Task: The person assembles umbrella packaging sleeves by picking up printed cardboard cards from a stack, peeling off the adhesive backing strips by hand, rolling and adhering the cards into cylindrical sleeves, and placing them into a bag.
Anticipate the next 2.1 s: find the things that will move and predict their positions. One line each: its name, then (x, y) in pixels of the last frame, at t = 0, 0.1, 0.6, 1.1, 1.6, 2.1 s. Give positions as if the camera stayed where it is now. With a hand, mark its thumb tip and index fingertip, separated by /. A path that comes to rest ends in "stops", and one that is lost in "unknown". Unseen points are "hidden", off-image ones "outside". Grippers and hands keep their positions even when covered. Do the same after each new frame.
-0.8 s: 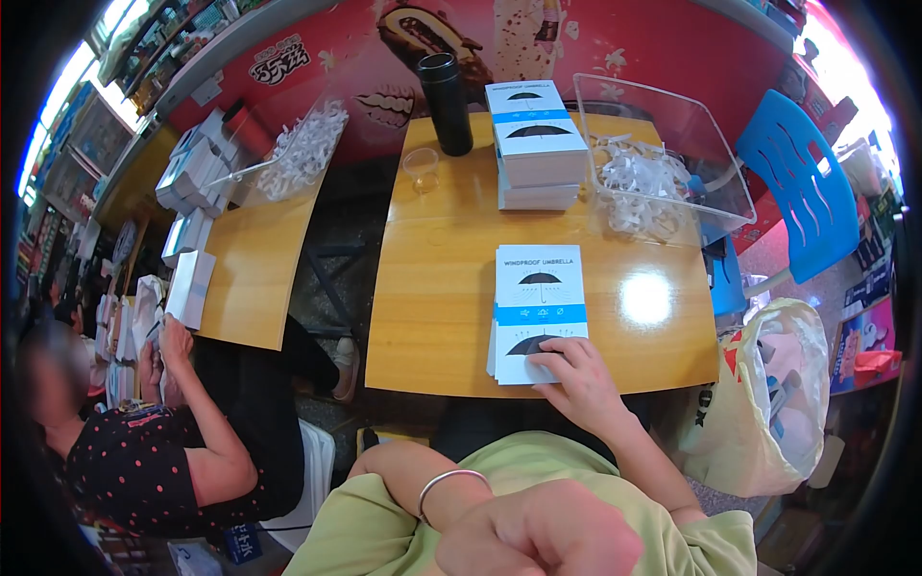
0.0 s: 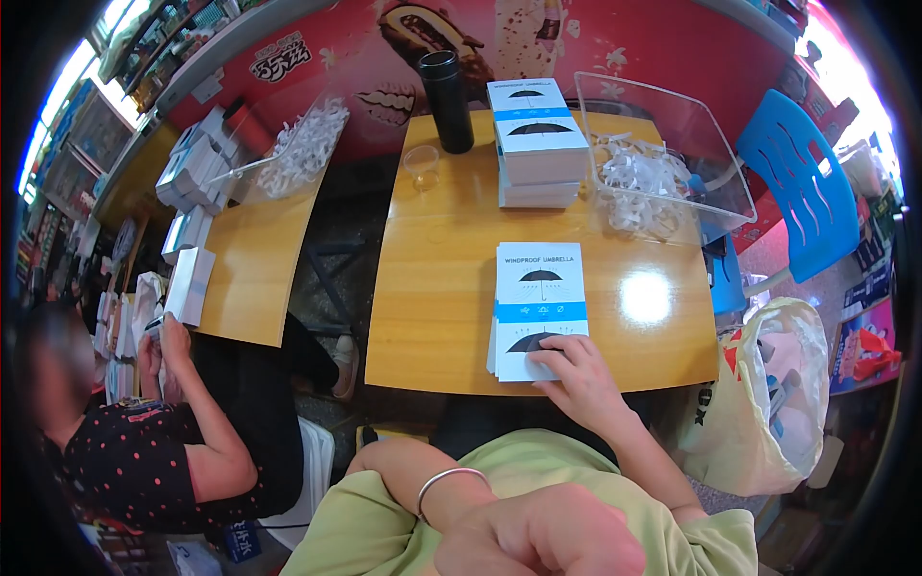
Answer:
printed umbrella cardboard card: (540, 310) (540, 310) (541, 287) (666, 267) (695, 282) (691, 289)
left hand: (445, 563)/outside (442, 573)/outside (557, 364)/(573, 367) (526, 345)/(512, 318) (538, 365)/(531, 327) (539, 363)/(534, 358)
right hand: (544, 383)/(539, 357) (545, 381)/(539, 358) (560, 357)/(557, 348) (725, 298)/(715, 293) (766, 321)/(755, 309) (767, 331)/(757, 318)

